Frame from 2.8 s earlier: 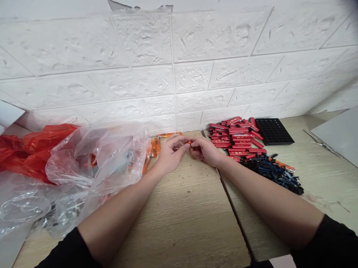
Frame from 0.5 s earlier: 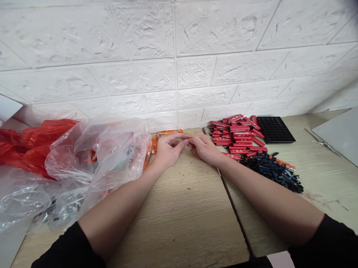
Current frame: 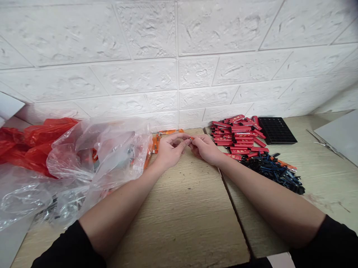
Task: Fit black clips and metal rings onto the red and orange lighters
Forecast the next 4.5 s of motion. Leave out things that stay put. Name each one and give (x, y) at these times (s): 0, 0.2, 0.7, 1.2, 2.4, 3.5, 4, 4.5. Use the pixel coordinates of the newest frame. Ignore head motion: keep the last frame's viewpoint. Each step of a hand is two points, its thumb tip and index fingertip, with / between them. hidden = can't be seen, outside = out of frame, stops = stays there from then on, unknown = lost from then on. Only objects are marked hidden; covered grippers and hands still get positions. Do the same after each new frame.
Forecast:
left hand: (193, 140)/(191, 139) (193, 140)/(191, 139) (193, 140)/(191, 139) (192, 140)/(191, 139) (187, 135)/(185, 138) (190, 138)/(187, 139) stops
right hand: (189, 142)/(196, 149) (190, 142)/(196, 149) (190, 142)/(197, 149) (190, 142)/(198, 149) (184, 144)/(188, 141) (187, 142)/(189, 149) (189, 142)/(193, 149) (189, 140)/(192, 149)

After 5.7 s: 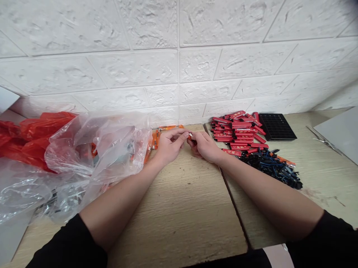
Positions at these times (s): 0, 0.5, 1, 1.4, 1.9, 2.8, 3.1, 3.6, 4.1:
left hand: (190, 133)/(190, 135) (189, 134)/(190, 135) (190, 133)/(193, 133) (190, 132)/(192, 136) (189, 132)/(190, 135) (184, 129)/(184, 134) (184, 127)/(180, 136) stops

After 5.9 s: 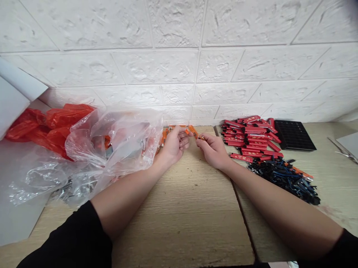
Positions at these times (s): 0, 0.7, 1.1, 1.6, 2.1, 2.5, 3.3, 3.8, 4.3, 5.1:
left hand: (187, 128)/(185, 134) (186, 127)/(183, 135) (200, 135)/(195, 136) (201, 139)/(202, 137) (199, 138)/(201, 138) (200, 136)/(196, 134) (200, 134)/(197, 137) (199, 134)/(198, 138) (198, 134)/(198, 138) (196, 132)/(191, 138)
right hand: (197, 140)/(202, 149) (196, 141)/(202, 149) (196, 141)/(200, 148) (196, 142)/(189, 142) (196, 140)/(190, 141) (199, 140)/(195, 140) stops

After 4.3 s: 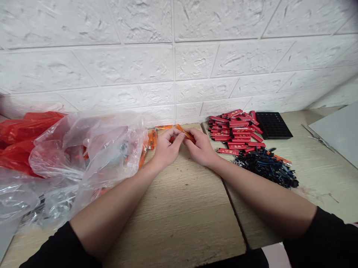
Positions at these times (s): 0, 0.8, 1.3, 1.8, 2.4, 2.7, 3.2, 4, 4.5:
left hand: (184, 134)/(184, 138) (182, 132)/(177, 138) (185, 135)/(177, 142) (181, 128)/(185, 134) (181, 131)/(187, 136) (184, 138)/(187, 136) (197, 155)/(189, 165) (196, 163)/(189, 171) (195, 161)/(190, 168)
right hand: (184, 138)/(180, 136) (184, 139)/(181, 138) (185, 136)/(184, 136) (183, 134)/(184, 137) (192, 128)/(189, 133) (194, 124)/(189, 133) (192, 125)/(189, 135) stops

